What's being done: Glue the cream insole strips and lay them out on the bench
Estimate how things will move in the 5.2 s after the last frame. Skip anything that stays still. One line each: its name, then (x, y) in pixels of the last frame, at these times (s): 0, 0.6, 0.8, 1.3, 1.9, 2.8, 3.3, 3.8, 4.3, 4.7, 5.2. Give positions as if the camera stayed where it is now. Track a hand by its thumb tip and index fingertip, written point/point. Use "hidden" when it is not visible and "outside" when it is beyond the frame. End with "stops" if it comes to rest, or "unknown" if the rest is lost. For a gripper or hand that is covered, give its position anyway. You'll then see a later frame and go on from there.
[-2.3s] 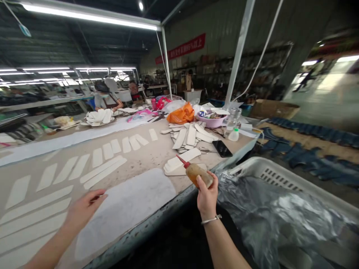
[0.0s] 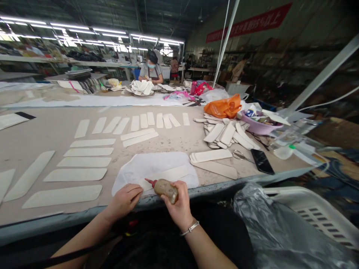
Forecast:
glue bottle with red nozzle: (165, 189) (174, 187) (185, 185) (184, 184) (163, 189) (162, 197) (192, 188) (173, 191) (195, 181) (200, 178) (203, 184)
right hand: (165, 196)/(171, 185) (176, 194)/(178, 183) (186, 190)/(190, 182) (185, 190)/(190, 181) (166, 196)/(168, 185) (164, 205)/(166, 193) (193, 193)/(196, 184) (173, 199)/(178, 187) (196, 185)/(200, 177) (200, 181)/(205, 174) (203, 188)/(209, 181)

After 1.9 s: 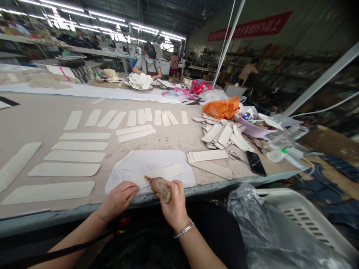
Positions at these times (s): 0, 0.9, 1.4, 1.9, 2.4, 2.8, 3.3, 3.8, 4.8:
glue bottle with red nozzle: (160, 188) (159, 196) (189, 187) (170, 190) (193, 180) (197, 177) (201, 184) (196, 184) (214, 179)
cream insole strip: (158, 175) (160, 175) (160, 175) (160, 175) (157, 176) (160, 175) (160, 176) (161, 174) (200, 97)
left hand: (135, 192)/(139, 190) (135, 192)/(138, 191) (136, 191)/(139, 190) (136, 191)/(139, 190) (137, 191)/(139, 189) (139, 189)/(138, 193) (138, 188)/(138, 192) (139, 188)/(138, 192) (187, 90)/(181, 92)
right hand: (163, 194)/(166, 184) (161, 204)/(163, 191) (190, 192)/(194, 184) (171, 198)/(176, 187) (193, 185)/(198, 177) (197, 181)/(203, 174) (201, 188)/(207, 181) (197, 188)/(203, 180) (216, 181)/(223, 178)

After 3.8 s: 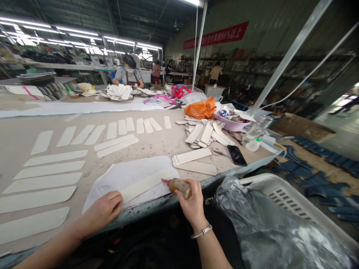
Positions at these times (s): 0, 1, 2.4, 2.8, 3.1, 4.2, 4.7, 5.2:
glue bottle with red nozzle: (179, 188) (195, 179) (189, 180) (190, 179) (191, 178) (202, 178) (183, 184) (148, 198)
cream insole strip: (145, 185) (173, 102) (158, 135) stops
cream insole strip: (194, 155) (194, 155) (194, 155) (194, 155) (194, 155) (195, 153) (149, 185) (149, 184)
left hand: (121, 204)/(120, 208) (159, 97)/(154, 100) (145, 142)/(147, 143) (145, 141)/(146, 140) (145, 137)/(143, 135) (179, 155)/(179, 157) (126, 196)/(127, 197) (118, 204)/(123, 200)
right hand: (180, 191)/(185, 182) (196, 180)/(204, 176) (190, 178)/(197, 177) (193, 177)/(199, 176) (194, 177)/(201, 176) (205, 180)/(213, 177) (183, 187)/(192, 180) (150, 206)/(154, 193)

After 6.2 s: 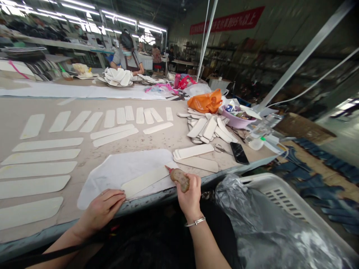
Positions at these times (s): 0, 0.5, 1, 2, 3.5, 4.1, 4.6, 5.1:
glue bottle with red nozzle: (179, 178) (171, 183) (147, 197) (183, 181) (186, 176) (190, 183) (188, 182) (186, 180)
cream insole strip: (148, 180) (148, 179) (148, 177) (150, 178) (149, 178) (149, 178) (138, 163) (124, 146)
left hand: (122, 201)/(126, 198) (122, 200)/(126, 197) (121, 200)/(126, 198) (122, 200)/(126, 198) (123, 200)/(126, 197) (122, 199)/(126, 196) (111, 177)/(115, 176) (99, 155)/(100, 157)
right hand: (180, 182)/(184, 175) (171, 187)/(179, 179) (148, 203)/(151, 191) (184, 186)/(189, 178) (187, 179)/(193, 172) (189, 184)/(196, 177) (187, 183)/(195, 176) (185, 182)/(194, 176)

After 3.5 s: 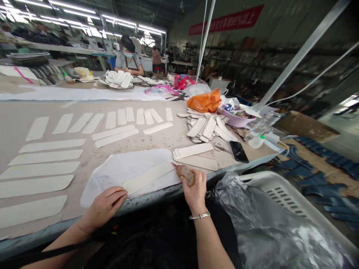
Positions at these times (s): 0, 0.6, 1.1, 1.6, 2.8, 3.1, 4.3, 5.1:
glue bottle with red nozzle: (185, 174) (189, 180) (187, 180) (185, 178) (215, 174) (214, 174) (156, 185) (142, 186)
cream insole strip: (149, 177) (150, 177) (138, 162) (125, 146) stops
cream insole strip: (195, 149) (195, 149) (195, 149) (195, 149) (200, 148) (199, 148) (146, 171) (147, 172)
left hand: (124, 198)/(127, 195) (123, 197)/(127, 194) (112, 175)/(116, 175) (100, 155)/(102, 157) (183, 154)/(181, 155) (185, 151)/(183, 152) (125, 187)/(125, 183) (123, 190)/(126, 189)
right hand: (186, 178)/(191, 171) (188, 182)/(194, 175) (185, 180)/(194, 174) (184, 180)/(192, 174) (216, 175)/(225, 174) (215, 175)/(224, 174) (156, 189)/(163, 179) (143, 193)/(146, 181)

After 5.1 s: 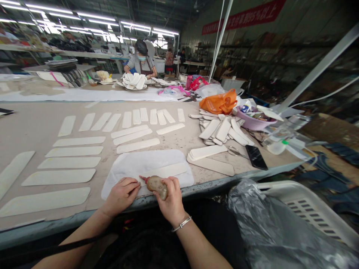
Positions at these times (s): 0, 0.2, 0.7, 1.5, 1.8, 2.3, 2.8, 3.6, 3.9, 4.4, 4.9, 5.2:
glue bottle with red nozzle: (156, 185) (163, 184) (183, 179) (181, 180) (163, 186) (160, 188) (165, 191) (197, 180) (186, 182) (191, 179) (168, 190) (195, 177)
right hand: (158, 192)/(161, 181) (166, 190)/(168, 180) (184, 184)/(188, 176) (181, 184)/(188, 177) (163, 191)/(168, 181) (161, 194)/(164, 183) (166, 198)/(169, 186) (197, 183)/(202, 176) (187, 186)/(193, 179) (192, 184)/(195, 176) (169, 196)/(173, 185) (196, 180)/(202, 174)

